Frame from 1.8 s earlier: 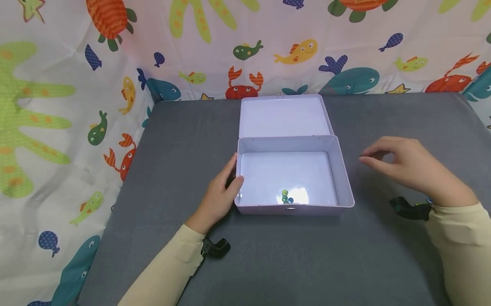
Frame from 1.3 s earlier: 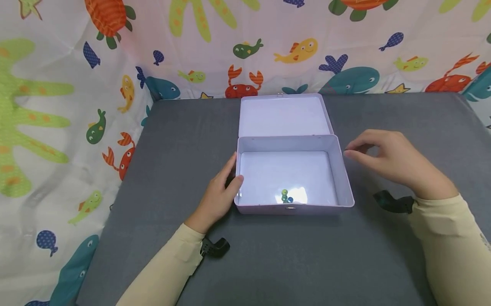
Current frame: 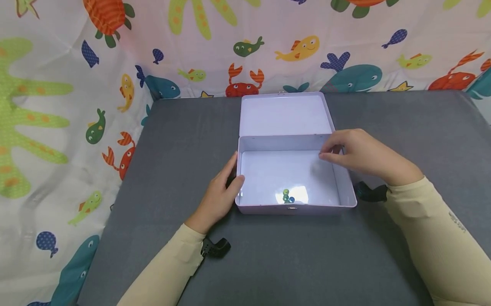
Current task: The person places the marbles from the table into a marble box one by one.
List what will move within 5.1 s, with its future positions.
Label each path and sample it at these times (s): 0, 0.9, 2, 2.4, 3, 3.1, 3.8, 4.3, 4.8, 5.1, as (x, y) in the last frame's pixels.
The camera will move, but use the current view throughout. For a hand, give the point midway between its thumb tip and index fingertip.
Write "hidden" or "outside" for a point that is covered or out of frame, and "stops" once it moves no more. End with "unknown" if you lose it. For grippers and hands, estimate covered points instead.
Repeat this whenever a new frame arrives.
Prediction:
right hand: (322, 159) (322, 161) (349, 162) (364, 169) (392, 180) (395, 182) (414, 197) (419, 203) (420, 202) (422, 197)

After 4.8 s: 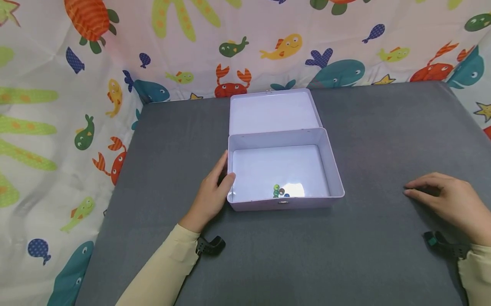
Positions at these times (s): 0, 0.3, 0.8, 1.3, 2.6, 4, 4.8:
right hand: (405, 190) (406, 186) (402, 173) (370, 161) (308, 147) (277, 157) (282, 157)

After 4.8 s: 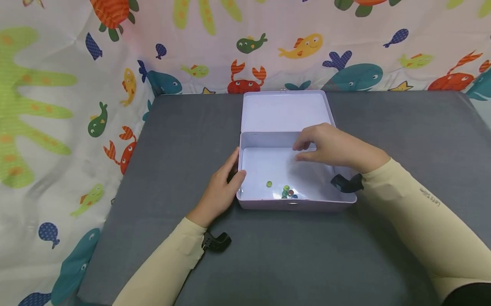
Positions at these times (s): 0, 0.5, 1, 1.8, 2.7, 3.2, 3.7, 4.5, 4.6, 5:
blue glass marble: (441, 208) (441, 208) (441, 208) (441, 208) (441, 208) (441, 208) (435, 201) (412, 174) (409, 170) (396, 158)
right hand: (295, 158) (311, 154) (334, 150) (384, 158) (437, 185) (438, 203) (433, 202) (409, 177) (406, 173) (393, 161)

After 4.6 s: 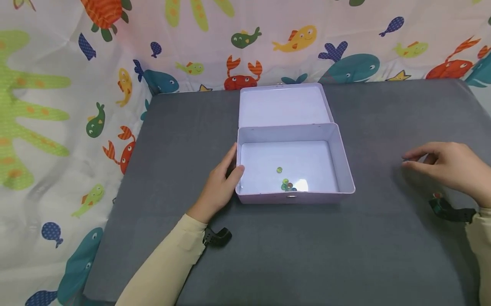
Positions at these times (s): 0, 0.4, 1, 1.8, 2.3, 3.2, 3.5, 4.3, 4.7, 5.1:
blue glass marble: (405, 161) (392, 149) (366, 139) (323, 129) (305, 125) (299, 141) (296, 145) (278, 181) stops
right hand: (404, 163) (390, 152) (363, 143) (326, 134) (309, 130) (302, 144) (301, 146) (301, 145) (305, 142) (309, 140)

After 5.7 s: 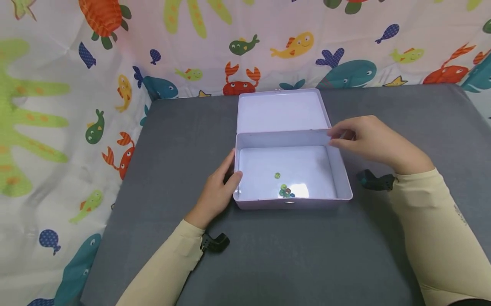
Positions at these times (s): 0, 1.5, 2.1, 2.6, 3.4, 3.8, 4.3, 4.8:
red glass marble: hidden hidden hidden hidden (420, 188) (425, 183) (408, 173) hidden
right hand: (330, 142) (393, 170) (419, 183) (421, 191) (420, 189) (423, 185) (406, 176) (388, 167)

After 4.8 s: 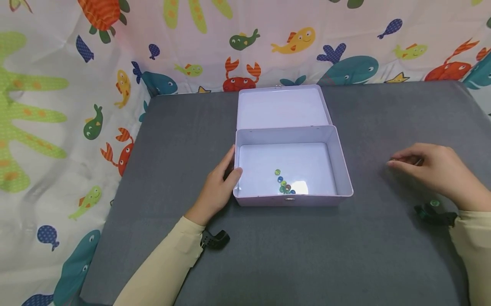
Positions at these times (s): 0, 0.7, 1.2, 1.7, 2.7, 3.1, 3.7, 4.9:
red glass marble: hidden hidden hidden (326, 134) hidden hidden (272, 173) (272, 173)
right hand: (390, 164) (362, 153) (342, 152) (332, 141) (292, 146) (289, 156) (290, 155) (304, 150)

